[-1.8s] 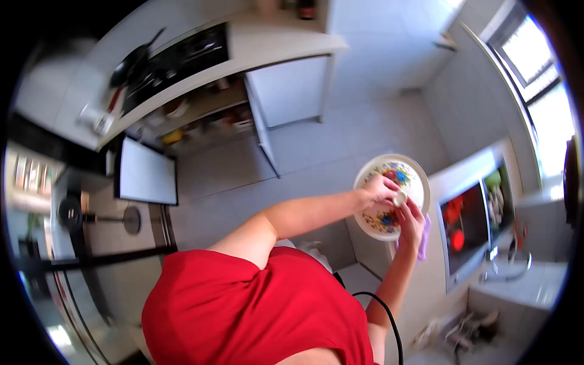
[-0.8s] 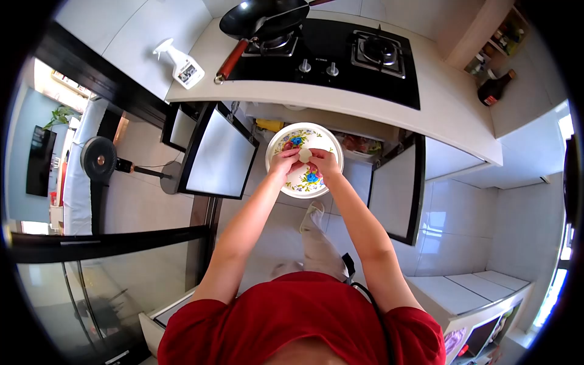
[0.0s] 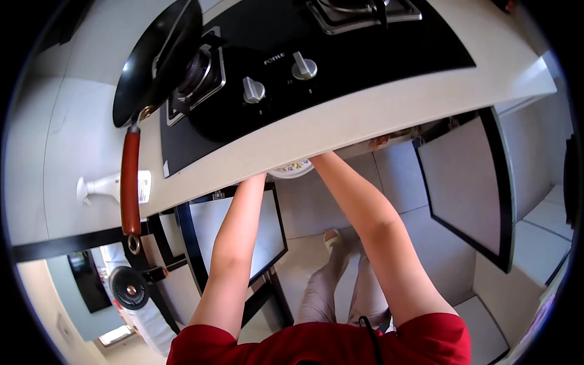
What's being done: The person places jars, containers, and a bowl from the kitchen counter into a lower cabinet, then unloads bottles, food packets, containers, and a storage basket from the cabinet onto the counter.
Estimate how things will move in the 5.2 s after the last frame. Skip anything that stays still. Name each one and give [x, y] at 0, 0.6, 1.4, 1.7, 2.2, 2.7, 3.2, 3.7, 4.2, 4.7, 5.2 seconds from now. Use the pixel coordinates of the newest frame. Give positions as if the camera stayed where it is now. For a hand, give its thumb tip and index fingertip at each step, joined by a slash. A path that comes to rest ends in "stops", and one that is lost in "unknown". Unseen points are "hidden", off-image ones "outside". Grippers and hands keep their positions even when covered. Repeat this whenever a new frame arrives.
floral enamel pot with lid: [291, 169] hidden hidden hidden hidden hidden [286, 137] stops
left hand: [260, 137]/[260, 136] [242, 133]/[242, 131] [265, 122]/[258, 114] [262, 146]/[256, 139] [247, 220]/[252, 216] [281, 220]/[290, 214] [309, 207]/[321, 203] [366, 213]/[385, 195] [350, 202]/[370, 192] [337, 241]/[361, 233] [273, 308]/[285, 301]
right hand: [286, 125]/[285, 117] [281, 110]/[276, 101] [294, 123]/[287, 113] [310, 138]/[304, 127] [356, 199]/[349, 189] [395, 227]/[387, 210] [438, 247]/[433, 233] [501, 212]/[489, 193] [466, 219]/[455, 202] [441, 258]/[431, 234] [395, 305]/[380, 292]

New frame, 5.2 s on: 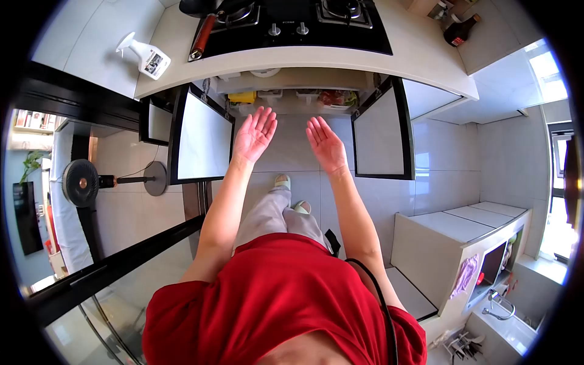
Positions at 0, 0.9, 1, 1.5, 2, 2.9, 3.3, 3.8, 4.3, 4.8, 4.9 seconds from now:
plastic bottle of red chilies: [332, 97] [332, 97] [332, 97] [332, 97] [332, 97] [331, 93] [335, 89] [319, 116] [370, 92] [503, 188] [510, 218]
left hand: [252, 115]/[263, 108] [160, 168]/[168, 158] [156, 164]/[164, 154] [222, 106]/[232, 102] [312, 85]/[317, 86] [322, 89]/[321, 92] [330, 91]/[328, 91] [302, 111]/[301, 105] [357, 69]/[362, 60] [527, 188]/[532, 181] [531, 222]/[536, 216]
right hand: [329, 127]/[320, 118] [223, 147]/[212, 143] [218, 149]/[208, 146] [303, 136]/[298, 127] [354, 110]/[349, 107] [340, 98]/[338, 101] [348, 94]/[344, 97] [340, 124]/[333, 123] [380, 125]/[368, 118] [480, 215]/[477, 196] [486, 236]/[484, 221]

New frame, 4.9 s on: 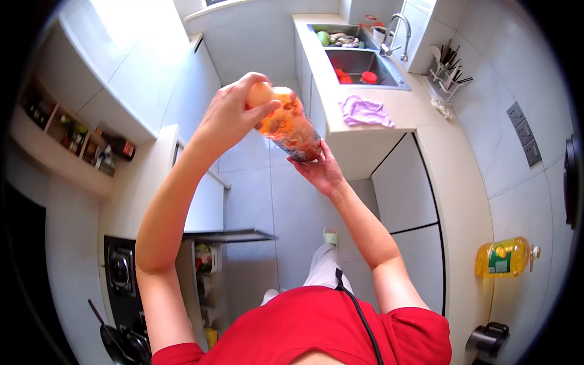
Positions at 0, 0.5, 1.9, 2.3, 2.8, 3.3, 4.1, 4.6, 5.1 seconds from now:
plastic bottle of red chilies: [287, 124] [399, 71] [403, 83] stops
white storage basket of food packets: [205, 258] [205, 258] [205, 258] [205, 258] [205, 258] [211, 259] [217, 259] stops
left hand: [276, 102]/[265, 85] [408, 54]/[403, 42] [277, 208]/[278, 203] [211, 299]/[214, 296] [211, 278]/[213, 278] [217, 271]/[216, 271] [207, 271]/[210, 272] [209, 264]/[209, 265] [212, 260]/[212, 258]
right hand: [323, 141]/[304, 145] [405, 94]/[398, 94] [356, 158]/[348, 156] [236, 268]/[234, 269] [218, 258]/[221, 258] [214, 258]/[218, 254] [227, 261]/[228, 257] [226, 263]/[232, 252] [226, 260]/[230, 251]

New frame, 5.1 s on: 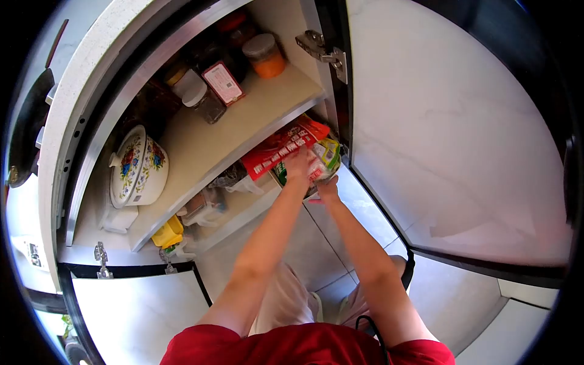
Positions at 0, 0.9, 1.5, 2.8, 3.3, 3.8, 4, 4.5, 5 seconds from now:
red seasoning packet: [284, 146] [293, 154] [289, 161] [255, 275] hidden hidden hidden hidden hidden
left hand: [304, 148]/[307, 147] [272, 166]/[274, 163] [289, 175]/[284, 168] [207, 277]/[225, 269] unknown
right hand: [315, 176]/[333, 172] [318, 182]/[330, 176] [310, 164]/[313, 161] [333, 309]/[341, 276] unknown

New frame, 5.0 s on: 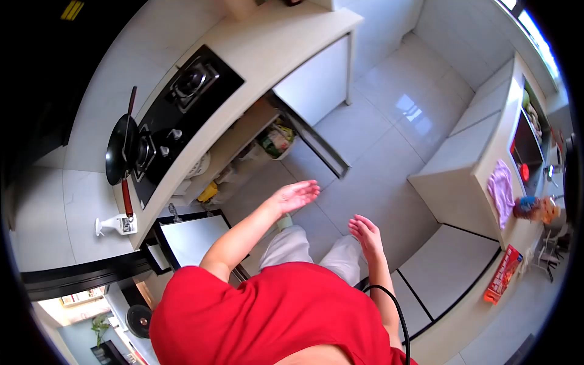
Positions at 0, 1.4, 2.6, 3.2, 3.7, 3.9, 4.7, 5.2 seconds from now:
white storage basket of food packets: [276, 140] [278, 138] [274, 184] [371, 258] [471, 316] [480, 319] [482, 317] [474, 336]
left hand: [308, 183]/[314, 182] [271, 153]/[268, 151] [243, 175]/[244, 170] [322, 219]/[328, 208] [494, 280]/[497, 274] [506, 288]/[506, 286] [508, 285]/[508, 282] [471, 285]/[472, 290]
right hand: [364, 220]/[360, 215] [285, 148]/[290, 146] [298, 215]/[304, 208] [381, 298]/[384, 289] [443, 347]/[443, 343] [451, 347]/[451, 343] [460, 344]/[457, 343] [464, 354]/[470, 342]

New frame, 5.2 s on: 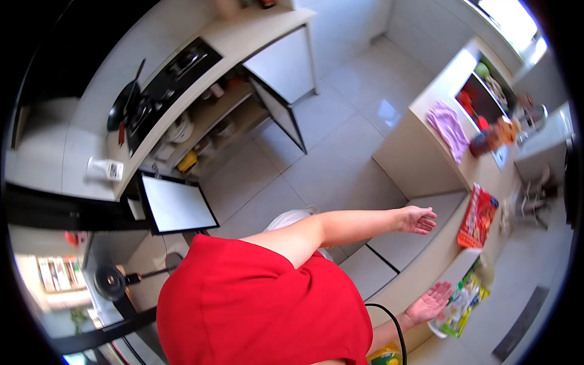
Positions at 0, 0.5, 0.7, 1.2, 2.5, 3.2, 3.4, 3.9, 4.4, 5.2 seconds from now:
clear plastic box of bagged spices: [224, 129] [224, 129] [224, 129] [224, 129] [229, 130] [232, 130] [235, 131] [235, 144] [230, 154] [383, 242]
left hand: [430, 205]/[434, 214] [263, 122]/[275, 118] [215, 125]/[224, 119] [192, 141]/[198, 135] [234, 145]/[232, 144] [215, 127]/[213, 127] [217, 133]/[216, 132] [218, 155]/[217, 152] [204, 164]/[204, 162] [360, 200]/[368, 194]
right hand: [449, 301]/[453, 287] [361, 165]/[354, 154] [292, 127]/[285, 123] [236, 109]/[232, 113] [242, 131]/[250, 130] [241, 131]/[246, 129] [243, 129]/[247, 127] [254, 142]/[256, 138] [259, 153]/[265, 150] [390, 290]/[398, 284]

